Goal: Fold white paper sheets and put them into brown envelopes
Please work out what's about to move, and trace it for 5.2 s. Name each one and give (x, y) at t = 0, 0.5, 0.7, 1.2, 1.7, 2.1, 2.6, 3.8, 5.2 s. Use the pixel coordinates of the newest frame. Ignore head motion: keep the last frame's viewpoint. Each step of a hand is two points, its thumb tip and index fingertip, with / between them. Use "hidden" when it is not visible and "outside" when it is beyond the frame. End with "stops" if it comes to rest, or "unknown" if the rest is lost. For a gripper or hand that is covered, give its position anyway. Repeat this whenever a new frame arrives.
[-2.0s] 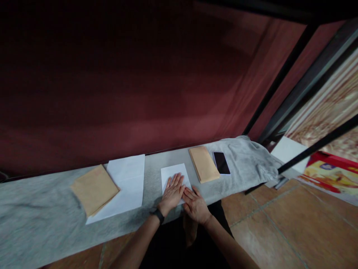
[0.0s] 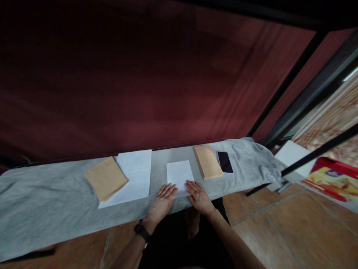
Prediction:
left hand: (173, 198)/(178, 190) (172, 201)/(178, 193) (172, 203)/(177, 196) (173, 203)/(176, 194) (176, 191)/(178, 183) (176, 181)/(172, 171) (178, 178)/(174, 168) (167, 202)/(174, 191) (167, 186)/(168, 187)
right hand: (190, 196)/(184, 185) (189, 188)/(184, 181) (172, 188)/(168, 182) (179, 173)/(180, 163) (186, 180)/(189, 169) (186, 179)/(189, 169) (186, 189)/(185, 178) (201, 196)/(193, 184) (193, 182)/(192, 184)

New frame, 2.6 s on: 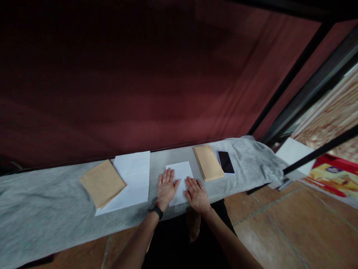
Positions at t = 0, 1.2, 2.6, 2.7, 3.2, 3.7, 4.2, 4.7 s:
left hand: (178, 181)/(174, 171) (167, 207)/(175, 194) (166, 190)/(168, 190) (167, 189)/(168, 190) (167, 187)/(166, 181) (167, 187)/(166, 181) (167, 189)/(169, 185) (188, 187)/(186, 177)
right hand: (187, 193)/(185, 181) (203, 199)/(194, 186) (194, 185)/(193, 187) (194, 184)/(193, 186) (194, 184)/(193, 184) (194, 184)/(194, 185) (194, 185)/(192, 179) (193, 185)/(191, 179)

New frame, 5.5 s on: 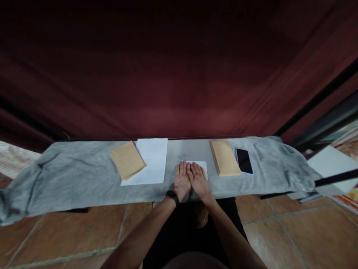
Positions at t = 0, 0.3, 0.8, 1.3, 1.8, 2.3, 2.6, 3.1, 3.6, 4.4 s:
left hand: (188, 176)/(190, 164) (190, 177)/(190, 165) (193, 175)/(190, 164) (188, 174)/(183, 164) (204, 178)/(202, 168) (192, 174)/(189, 164) (192, 174)/(189, 164) (196, 174)/(195, 166) (207, 172)/(208, 164) (190, 172)/(185, 163)
right hand: (191, 173)/(189, 166) (192, 172)/(193, 164) (198, 172)/(201, 163) (202, 175)/(206, 166) (203, 176)/(206, 167) (202, 176)/(205, 167) (196, 183)/(199, 173) (201, 184)/(205, 174) stops

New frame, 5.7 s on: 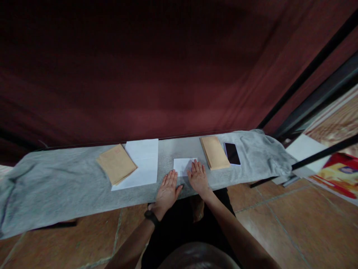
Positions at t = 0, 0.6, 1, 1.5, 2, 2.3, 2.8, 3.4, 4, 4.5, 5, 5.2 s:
left hand: (181, 186)/(178, 174) (175, 181)/(178, 174) (172, 180)/(179, 174) (175, 175)/(180, 173) (175, 163)/(175, 160) (179, 174)/(174, 164) (177, 176)/(178, 172) (190, 174)/(188, 163) (188, 170)/(187, 161) (184, 171)/(181, 161) (191, 181)/(191, 169) (192, 183)/(192, 170)
right hand: (189, 172)/(192, 164) (195, 172)/(198, 163) (197, 176)/(199, 167) (200, 176)/(199, 167) (199, 169)/(196, 171) (198, 167)/(196, 167) (198, 169)/(200, 162) (198, 170)/(197, 165) (192, 168)/(193, 160) stops

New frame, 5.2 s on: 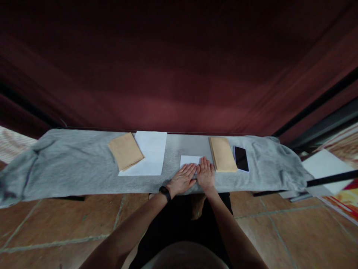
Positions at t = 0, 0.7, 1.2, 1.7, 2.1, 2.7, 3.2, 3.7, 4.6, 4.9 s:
left hand: (195, 181)/(197, 169) (196, 185)/(199, 174) (195, 169)/(194, 161) (194, 165)/(191, 156) (189, 166)/(185, 156) (183, 167)/(181, 157) (187, 180)/(190, 169) (192, 184)/(194, 172) (192, 184)/(188, 170) (189, 182)/(188, 170)
right hand: (199, 168)/(201, 159) (195, 169)/(196, 160) (197, 169)/(196, 160) (198, 166)/(200, 158) (199, 166)/(203, 158) (203, 174)/(206, 165) (191, 180)/(195, 170) (197, 182)/(201, 171) (202, 182)/(207, 172) (194, 179)/(195, 169)

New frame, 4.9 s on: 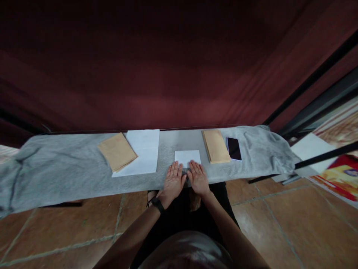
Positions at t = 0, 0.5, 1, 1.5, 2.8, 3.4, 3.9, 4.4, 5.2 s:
left hand: (184, 176)/(182, 165) (184, 168)/(181, 158) (199, 162)/(198, 156) (189, 159)/(186, 150) (178, 168)/(183, 166) (186, 169)/(188, 160) (189, 169)/(190, 158) (190, 169)/(191, 158) (182, 162)/(181, 153)
right hand: (189, 173)/(189, 163) (190, 172)/(196, 161) (193, 173)/(195, 162) (191, 171)/(196, 161) (199, 172)/(202, 161) (189, 164)/(188, 157) (190, 163)/(189, 155) (191, 163)/(190, 155) (189, 163)/(195, 154)

